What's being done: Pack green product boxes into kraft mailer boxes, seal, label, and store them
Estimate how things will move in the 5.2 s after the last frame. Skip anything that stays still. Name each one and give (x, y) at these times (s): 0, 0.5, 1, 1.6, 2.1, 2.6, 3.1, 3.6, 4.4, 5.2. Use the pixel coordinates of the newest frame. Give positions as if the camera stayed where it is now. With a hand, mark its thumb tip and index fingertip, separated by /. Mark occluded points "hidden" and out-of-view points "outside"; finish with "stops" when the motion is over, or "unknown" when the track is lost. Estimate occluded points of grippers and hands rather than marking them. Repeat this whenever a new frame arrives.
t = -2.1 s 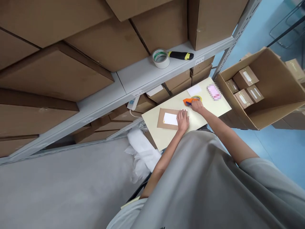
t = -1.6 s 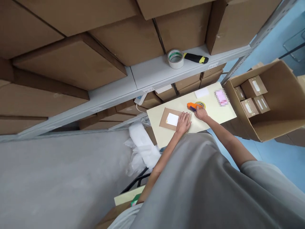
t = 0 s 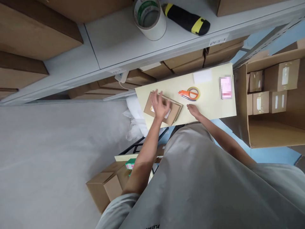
kraft mailer box: (163, 108) (160, 113) (160, 114) (166, 117) (163, 118) (159, 120) (159, 120) (159, 120) (166, 117) (167, 107)
orange and blue tape dispenser: (189, 94) (189, 94) (189, 94) (189, 94) (190, 93) (189, 92) (147, 77) (101, 26) (111, 30) (111, 30)
left hand: (169, 99)/(163, 92) (149, 87)/(151, 97) (150, 112)/(154, 117) (162, 116)/(160, 118) (171, 110)/(162, 103) unknown
right hand: (186, 103)/(184, 106) (181, 104)/(178, 108) (180, 107)/(181, 113) (178, 112)/(185, 108) (190, 101)/(191, 96) (191, 99)/(191, 94) (151, 95)/(156, 83) (113, 44)/(109, 32) (182, 111)/(185, 111) (185, 111)/(186, 111)

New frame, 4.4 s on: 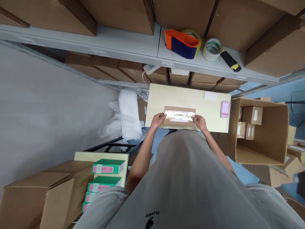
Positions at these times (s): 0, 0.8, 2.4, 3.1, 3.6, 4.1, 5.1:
kraft mailer box: (180, 116) (183, 109) (184, 108) stops
white shipping label: (211, 96) (211, 96) (211, 96) (208, 96) (207, 96) (208, 95) (197, 93)
left hand: (166, 113)/(165, 114) (169, 115)/(170, 113) (172, 108)/(172, 110) (201, 99)/(201, 98) (200, 100)/(200, 99) (202, 97)/(200, 98) unknown
right hand: (192, 116)/(193, 117) (196, 116)/(195, 117) (196, 112)/(193, 111) (213, 98)/(212, 98) (213, 99)/(212, 97) (214, 98)/(211, 99) (203, 95)/(201, 91)

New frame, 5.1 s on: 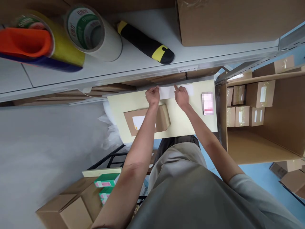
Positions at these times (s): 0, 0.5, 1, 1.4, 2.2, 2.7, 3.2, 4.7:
white shipping label: (167, 92) (166, 93) (168, 93) (159, 97) (132, 148) (115, 166) (66, 202) (39, 222)
right hand: (175, 92)/(173, 86) (176, 87)/(179, 84) (176, 87)/(179, 84) (177, 87)/(179, 83) (155, 144)/(161, 140) (128, 159)/(144, 149) (73, 199)/(105, 174) (68, 200)/(78, 197)

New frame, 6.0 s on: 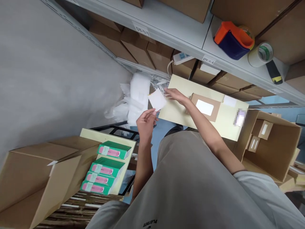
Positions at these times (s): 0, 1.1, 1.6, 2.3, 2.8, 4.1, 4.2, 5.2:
white shipping label: (157, 100) (203, 129) (205, 120) (210, 126) (209, 118) (203, 118) (204, 119) (204, 108)
left hand: (157, 111)/(155, 110) (199, 133)/(201, 136) (194, 124)/(194, 124) (209, 122)/(207, 124) (203, 115)/(197, 115) (197, 115)/(193, 114) (197, 114)/(193, 114) (195, 105)/(195, 105)
right hand: (161, 85)/(166, 93) (206, 121)/(205, 122) (214, 123)/(213, 124) (215, 124)/(217, 119) (216, 124)/(212, 126) (213, 127)/(210, 129) (214, 125)/(212, 128) (209, 110)/(211, 113)

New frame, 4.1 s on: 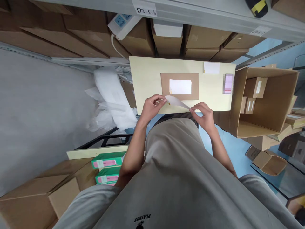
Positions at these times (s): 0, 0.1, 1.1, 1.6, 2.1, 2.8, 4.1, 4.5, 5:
white shipping label: (177, 102) (179, 102) (180, 87) (183, 102) (177, 109) (179, 95) (178, 106) (179, 91) (180, 88)
left hand: (169, 100)/(165, 101) (169, 99)/(165, 101) (169, 87)/(168, 87) (176, 105)/(172, 106) (175, 105)/(176, 108) (166, 94)/(164, 98) (171, 104)/(166, 106) (172, 89)/(167, 89) (172, 86)/(167, 86)
right hand: (190, 109)/(189, 112) (191, 107)/(190, 110) (187, 88)/(190, 91) (188, 95)/(187, 96) (180, 104)/(177, 107) (193, 99)/(194, 103) (188, 106)/(190, 108) (188, 92)/(191, 95) (188, 87)/(190, 91)

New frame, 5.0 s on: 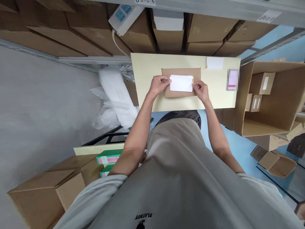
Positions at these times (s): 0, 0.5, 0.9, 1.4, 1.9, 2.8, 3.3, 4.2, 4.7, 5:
left hand: (173, 82)/(169, 82) (173, 82)/(169, 82) (172, 81)/(170, 82) (171, 81)/(170, 82) (170, 81)/(170, 82) (176, 87)/(170, 82) (173, 79)/(167, 80) (187, 94)/(183, 81) stops
right hand: (190, 83)/(193, 87) (191, 83)/(192, 87) (191, 82)/(192, 87) (191, 83)/(192, 87) (192, 84)/(192, 87) (186, 85)/(191, 88) (190, 80)/(195, 79) (182, 91)/(183, 81) stops

